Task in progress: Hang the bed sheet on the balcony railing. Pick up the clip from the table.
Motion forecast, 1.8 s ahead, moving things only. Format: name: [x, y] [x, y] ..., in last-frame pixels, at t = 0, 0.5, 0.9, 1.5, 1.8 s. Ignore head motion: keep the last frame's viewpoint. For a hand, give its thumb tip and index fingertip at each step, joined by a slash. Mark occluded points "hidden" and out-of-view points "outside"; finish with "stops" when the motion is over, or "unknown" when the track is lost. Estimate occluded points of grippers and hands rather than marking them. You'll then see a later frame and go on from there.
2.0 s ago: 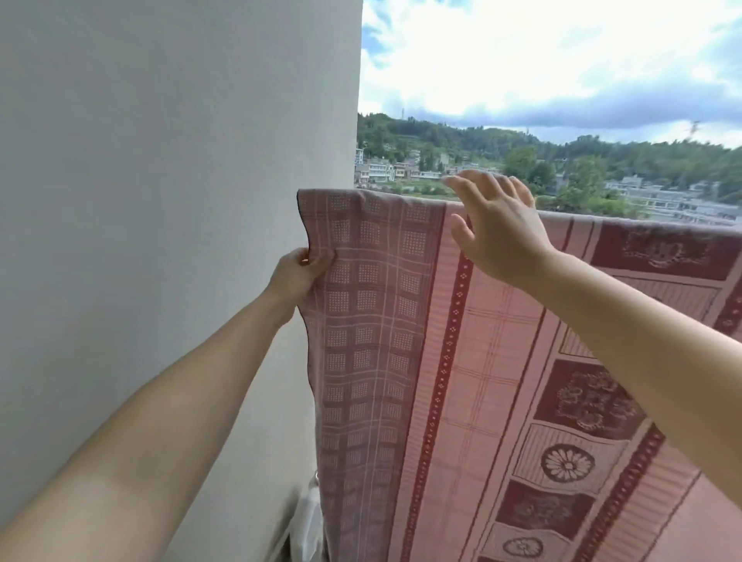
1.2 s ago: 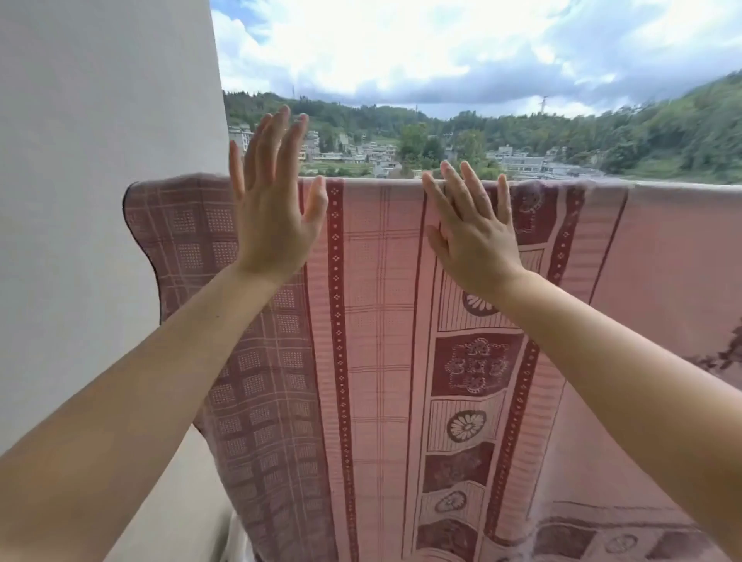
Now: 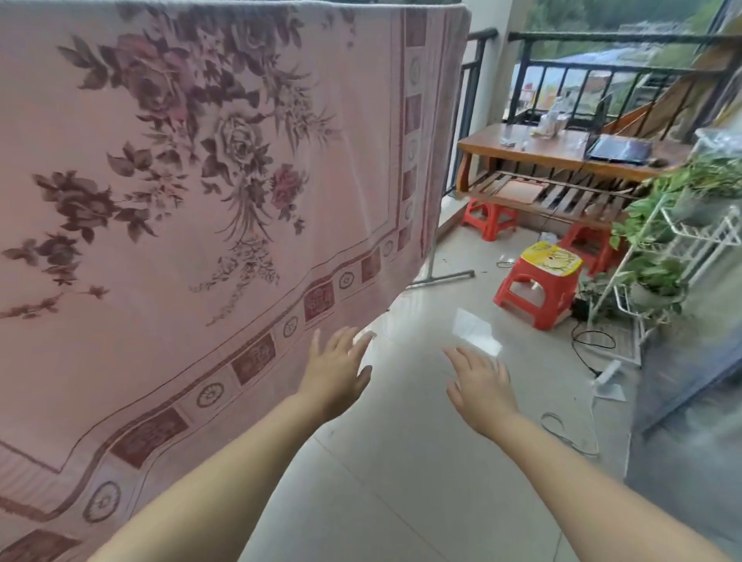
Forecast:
left hand: [369, 360]/[370, 326] [452, 297]/[449, 279] [491, 223]/[491, 213] [499, 176]/[494, 177] [486, 166]/[485, 162]
right hand: [452, 375]/[446, 344] [493, 331]/[489, 311] [523, 241]/[523, 230] [526, 194]/[524, 189] [514, 179]/[515, 176]

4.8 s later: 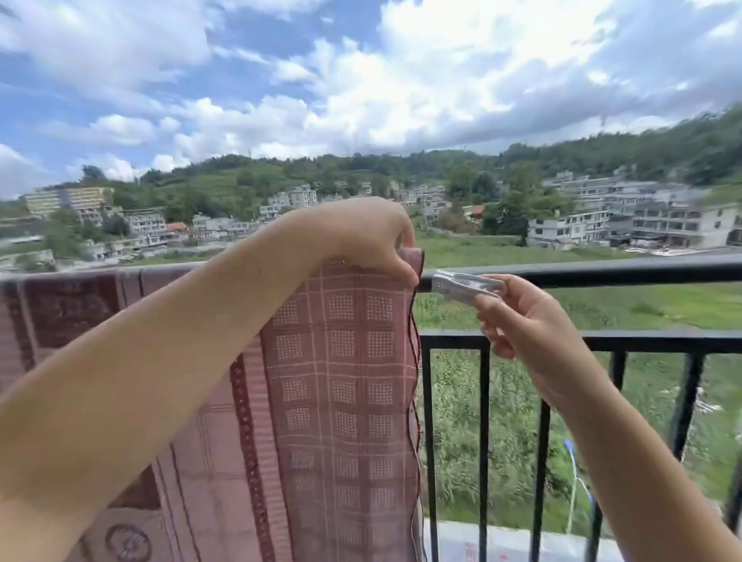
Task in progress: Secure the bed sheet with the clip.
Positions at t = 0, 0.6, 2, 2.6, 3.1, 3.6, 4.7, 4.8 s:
pink patterned bed sheet: [278, 406] [257, 414] [265, 387] [258, 391] [33, 391] stops
gray plastic clip: [466, 286] [429, 260] hidden hidden hidden hidden hidden hidden
left hand: [421, 275]/[409, 245] [427, 239]/[417, 245] [424, 514]/[439, 488] [436, 515]/[437, 526] outside outside outside outside
right hand: [468, 301]/[461, 292] [444, 250]/[437, 264] outside outside/[458, 561] outside outside outside outside

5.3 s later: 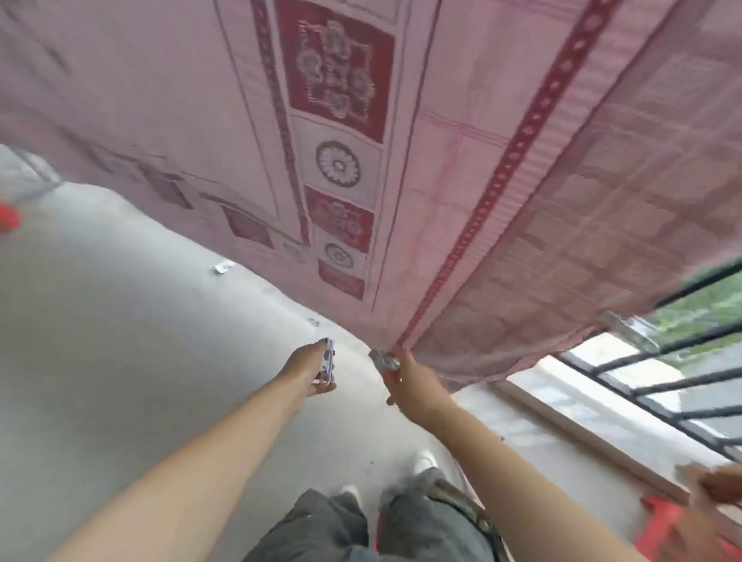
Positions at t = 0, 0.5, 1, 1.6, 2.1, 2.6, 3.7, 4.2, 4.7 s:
pink patterned bed sheet: [406, 162] [406, 162] [406, 162] [406, 162] [406, 162] outside outside outside outside
gray plastic clip: [385, 362] [236, 279] outside outside outside outside outside outside hidden
gray plastic clip: [328, 362] [178, 276] outside outside outside outside outside outside outside
left hand: [330, 343]/[335, 355] [183, 268]/[185, 279] outside outside outside outside outside outside outside
right hand: [375, 356]/[384, 360] [229, 278]/[234, 277] outside outside outside outside outside outside outside

